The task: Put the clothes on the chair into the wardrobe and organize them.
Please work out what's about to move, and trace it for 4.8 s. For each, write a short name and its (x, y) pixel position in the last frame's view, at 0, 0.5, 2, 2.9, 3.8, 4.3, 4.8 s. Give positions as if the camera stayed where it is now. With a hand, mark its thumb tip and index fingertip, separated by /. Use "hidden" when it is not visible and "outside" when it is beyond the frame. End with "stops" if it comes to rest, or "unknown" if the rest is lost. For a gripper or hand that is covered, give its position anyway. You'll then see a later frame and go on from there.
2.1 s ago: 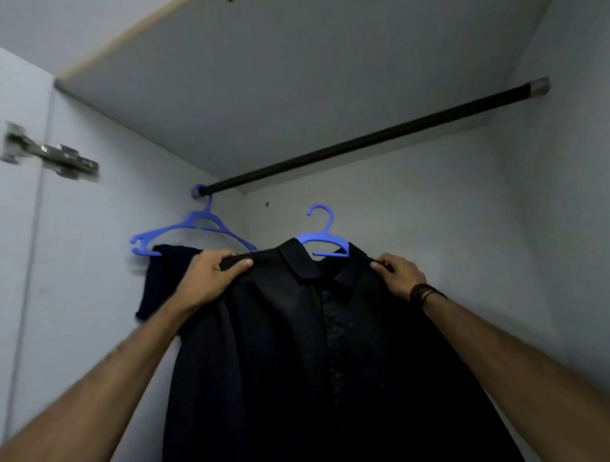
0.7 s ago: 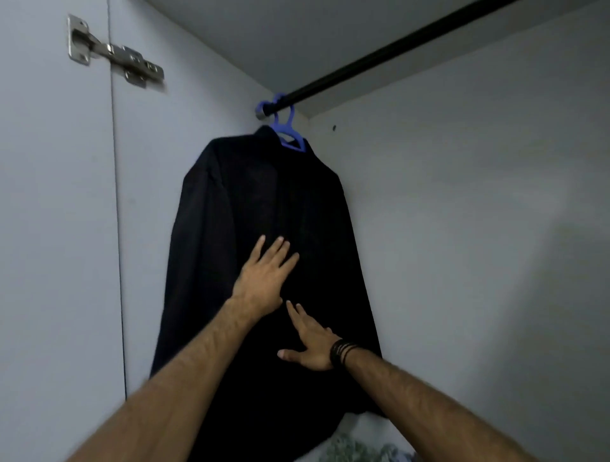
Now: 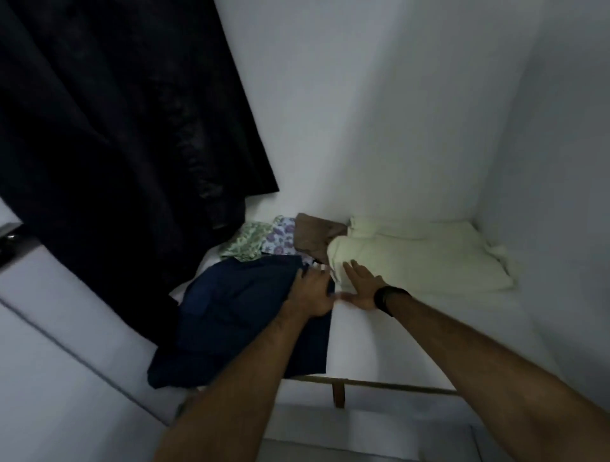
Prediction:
left hand: (337, 294)/(325, 267) (380, 338)/(367, 311) unknown
right hand: (336, 294)/(346, 262) (388, 327)/(405, 306) unknown

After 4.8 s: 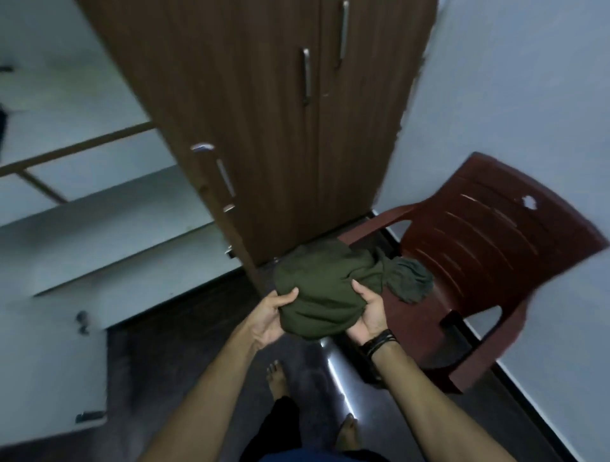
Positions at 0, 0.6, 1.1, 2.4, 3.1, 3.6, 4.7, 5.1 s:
dark olive folded garment: (326, 290) (146, 327) (39, 219) (51, 125) (43, 120) (51, 119) stops
left hand: (301, 294)/(313, 286) (101, 322)/(120, 317) outside (17, 140)/(7, 118) (63, 140)/(50, 120) (207, 302)/(224, 277) (392, 277)/(385, 265) (387, 275)/(387, 268)
right hand: (347, 285)/(332, 275) (162, 294)/(153, 296) (48, 169)/(45, 181) (58, 104)/(82, 103) (114, 176)/(140, 159) (245, 296)/(258, 305) (410, 292)/(407, 303) (404, 277)/(416, 301)

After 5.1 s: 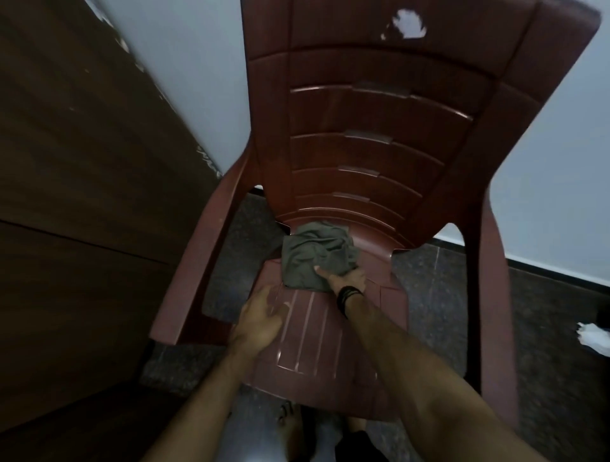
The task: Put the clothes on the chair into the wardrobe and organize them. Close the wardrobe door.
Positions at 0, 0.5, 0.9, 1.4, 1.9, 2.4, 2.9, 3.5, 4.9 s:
small grey-green folded garment: (317, 255) (328, 275) outside hidden hidden hidden hidden hidden hidden
left hand: (286, 307)/(279, 289) (261, 375)/(257, 366) outside unknown
right hand: (312, 267)/(348, 273) (337, 278)/(327, 275) outside unknown

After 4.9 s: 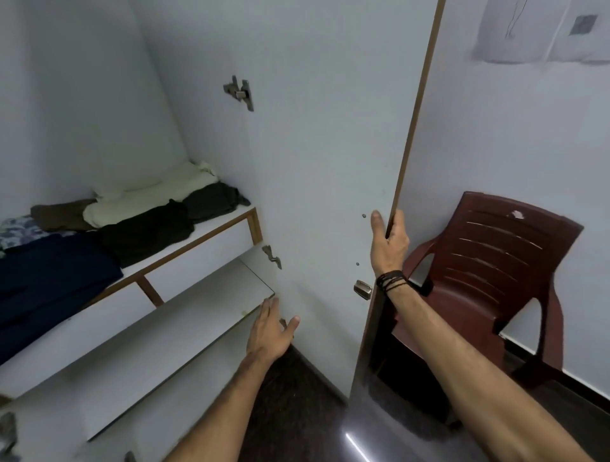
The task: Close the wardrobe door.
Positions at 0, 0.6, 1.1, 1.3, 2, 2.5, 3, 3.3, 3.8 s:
wooden wardrobe door: (329, 171) (203, 193) (182, 167) (182, 169) (191, 162) stops
left hand: (297, 315)/(274, 296) (224, 305)/(212, 291) (153, 300)/(121, 280) (120, 336)/(81, 323) outside outside (93, 278)/(44, 255) (93, 254)/(47, 227) (96, 251)/(46, 220)
right hand: (374, 211)/(379, 219) (180, 270)/(190, 225) (94, 234)/(94, 180) (98, 245)/(90, 196) (19, 411)/outside (53, 375)/(31, 325) (148, 233)/(134, 193) (133, 228)/(116, 183) (117, 235)/(106, 184)

